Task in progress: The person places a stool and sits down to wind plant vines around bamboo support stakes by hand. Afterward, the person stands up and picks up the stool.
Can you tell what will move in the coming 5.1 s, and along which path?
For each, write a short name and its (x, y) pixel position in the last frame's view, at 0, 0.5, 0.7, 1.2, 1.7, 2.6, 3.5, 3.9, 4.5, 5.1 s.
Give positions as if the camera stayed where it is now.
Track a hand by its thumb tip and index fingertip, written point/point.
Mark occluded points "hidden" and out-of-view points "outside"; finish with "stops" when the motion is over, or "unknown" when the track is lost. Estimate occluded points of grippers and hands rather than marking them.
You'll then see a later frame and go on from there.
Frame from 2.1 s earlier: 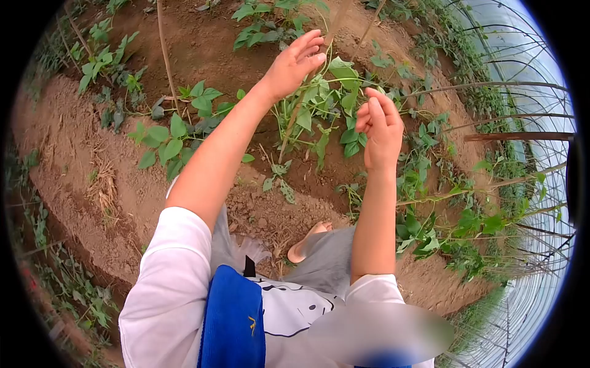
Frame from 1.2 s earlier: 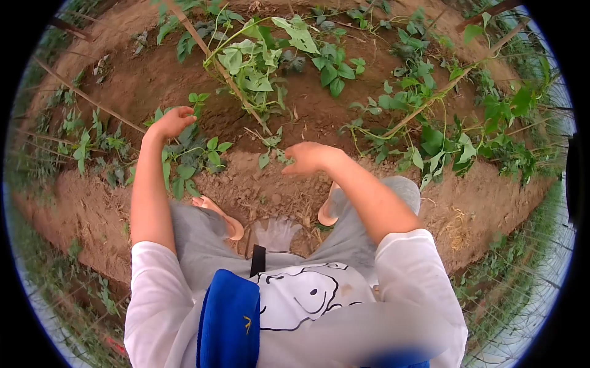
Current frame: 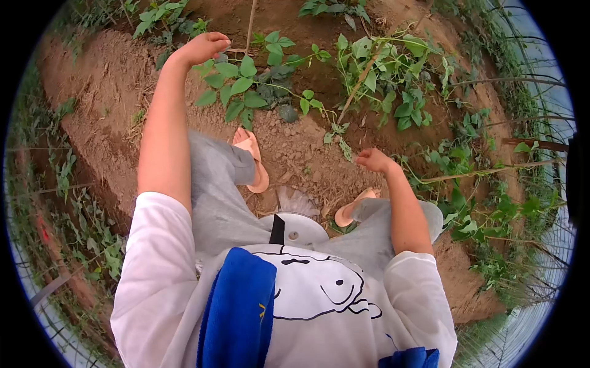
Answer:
white round stool with metal legs: (293, 232) (293, 232) (293, 232) (293, 232) (293, 232) (293, 232) (293, 232) (294, 238) (283, 249) (286, 269)
left hand: (228, 43)/(227, 40) (202, 39)/(203, 35) (213, 31)/(214, 29) (211, 48)/(210, 46) (238, 114)/(237, 98) (255, 114)/(256, 109) (244, 163)/(246, 153) (243, 162)/(250, 158) (214, 200)/(223, 197) (173, 169)/(173, 169)
right hand: (356, 161)/(360, 159) (318, 126)/(326, 117) (253, 101)/(265, 85) (337, 26)/(336, 32) (268, 34)/(271, 36) (267, 34)/(273, 34) (227, 106)/(231, 97) (223, 133)/(227, 127) (237, 177)/(242, 176) (281, 212)/(284, 195)

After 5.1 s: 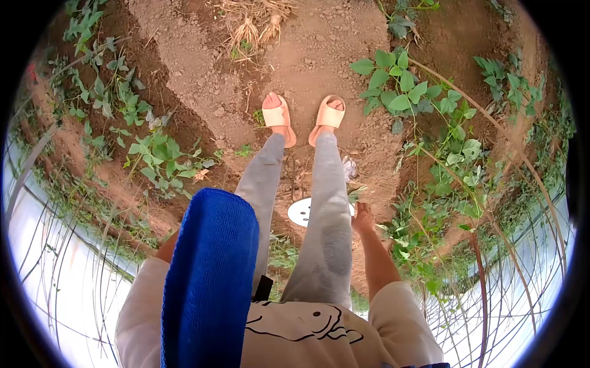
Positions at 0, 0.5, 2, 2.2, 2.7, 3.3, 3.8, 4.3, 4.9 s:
white round stool with metal legs: (309, 212) (331, 210) (340, 209) (341, 209) (342, 210) (343, 210) (339, 212) stops
clump of dried straw-like roots: (244, 34) (244, 34) (204, 48) (204, 55) (210, 52) (206, 48) (234, 37) stops
small green weed tuft: outside outside hidden hidden hidden hidden outside (231, 2) (240, 10)
left hand: (276, 98)/(276, 98) (227, 203)/(224, 201) (232, 39)/(227, 32) (239, 48)/(231, 55) (241, 46)/(240, 53) (226, 48)/(227, 53) outside (232, 1)/(221, 4) (245, 35)/(231, 19)
right hand: (352, 217)/(359, 203) (329, 208)/(329, 202) (333, 205)/(335, 198) (333, 205)/(335, 198) (333, 204)/(334, 198) (332, 208)/(335, 201) (336, 208)/(334, 201) (335, 209)/(334, 203) (334, 208)/(334, 206)

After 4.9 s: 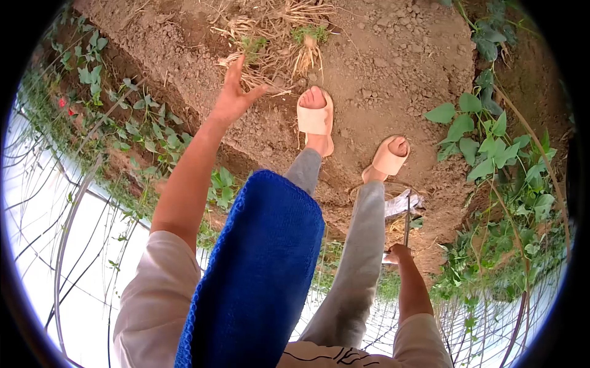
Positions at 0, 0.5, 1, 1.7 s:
white round stool with metal legs: (395, 250) (392, 262) (355, 281) (327, 328)
left hand: (265, 84)/(241, 57) (286, 222)/(283, 201) (286, 288)/(287, 266) (244, 329)/(241, 303)
right hand: (388, 260)/(389, 255) (372, 262)/(372, 261) (353, 287)/(358, 283) (330, 331)/(337, 322)

